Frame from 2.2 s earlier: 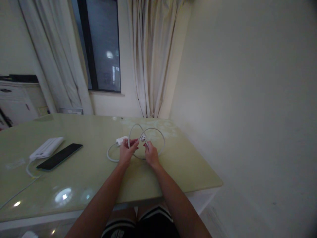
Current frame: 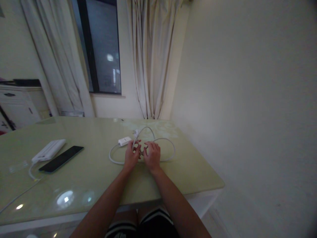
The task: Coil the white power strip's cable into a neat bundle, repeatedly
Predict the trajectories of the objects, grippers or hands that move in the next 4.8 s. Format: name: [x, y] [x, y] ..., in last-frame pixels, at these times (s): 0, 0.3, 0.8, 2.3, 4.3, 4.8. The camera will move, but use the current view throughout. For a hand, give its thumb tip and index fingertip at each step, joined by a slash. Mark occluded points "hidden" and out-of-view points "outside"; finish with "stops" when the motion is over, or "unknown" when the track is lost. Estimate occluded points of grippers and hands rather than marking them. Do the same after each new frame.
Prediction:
white power strip with cable: [124, 141] [124, 141] [123, 140] [127, 139] [77, 115] [109, 149]
left hand: [141, 145]/[138, 143] [139, 144]/[139, 144] [133, 142]/[134, 140] [121, 144]/[120, 141] [79, 95]/[82, 91] [115, 131]/[117, 129]
right hand: [145, 148]/[145, 144] [140, 153]/[139, 149] [138, 153]/[138, 154] [232, 82]/[229, 75] [179, 81]/[177, 79] [174, 108]/[176, 110]

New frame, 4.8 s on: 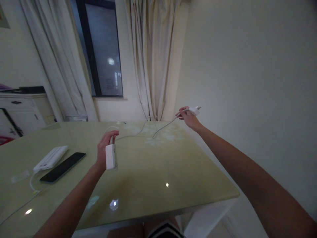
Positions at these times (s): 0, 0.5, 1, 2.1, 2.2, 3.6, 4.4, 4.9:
white power strip with cable: [111, 157] [126, 171] [120, 181] [106, 176] stops
left hand: [116, 137]/[119, 134] [133, 168]/[133, 164] [124, 167]/[130, 164] [152, 157]/[151, 157] [144, 152]/[144, 154] [149, 159]/[151, 152] [142, 149]/[145, 153] [142, 148]/[147, 147]
right hand: [178, 109]/[180, 111] [167, 132]/[168, 137] [166, 140]/[165, 144] [151, 156]/[152, 158] [153, 153]/[154, 155] [155, 151]/[152, 146] [144, 162]/[142, 152] [145, 159]/[145, 159]

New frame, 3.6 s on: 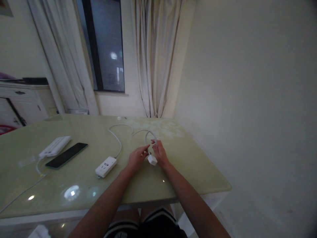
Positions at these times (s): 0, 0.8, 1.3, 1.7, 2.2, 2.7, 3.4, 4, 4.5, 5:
left hand: [148, 153]/[150, 146] [141, 142]/[144, 146] [141, 141]/[146, 141] [142, 142]/[146, 142] [145, 150]/[148, 145] [134, 144]/[135, 141] [142, 143]/[144, 142] [134, 141]/[136, 143] [135, 140]/[136, 139] [143, 146]/[140, 138]
right hand: [154, 145]/[151, 140] [142, 155]/[141, 145] [144, 152]/[143, 152] [143, 153]/[144, 153] [147, 151]/[145, 153] [144, 153]/[144, 151] [158, 140]/[155, 148] [151, 145]/[146, 151] [150, 146]/[150, 149] [159, 140]/[158, 143]

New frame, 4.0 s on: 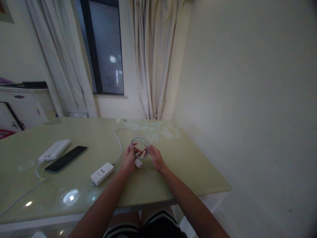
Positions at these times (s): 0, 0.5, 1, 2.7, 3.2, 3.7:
white power strip with cable: [102, 173] [102, 173] [102, 173] [97, 177] [88, 184] [88, 183]
left hand: [134, 143]/[136, 145] [134, 143]/[136, 141] [143, 148]/[140, 140] [155, 161]/[157, 162] [139, 133]/[142, 137] [151, 145]/[153, 148]
right hand: [151, 146]/[146, 153] [149, 148]/[150, 151] [158, 142]/[157, 145] [157, 143]/[148, 150] [148, 153]/[144, 158] [160, 143]/[155, 151]

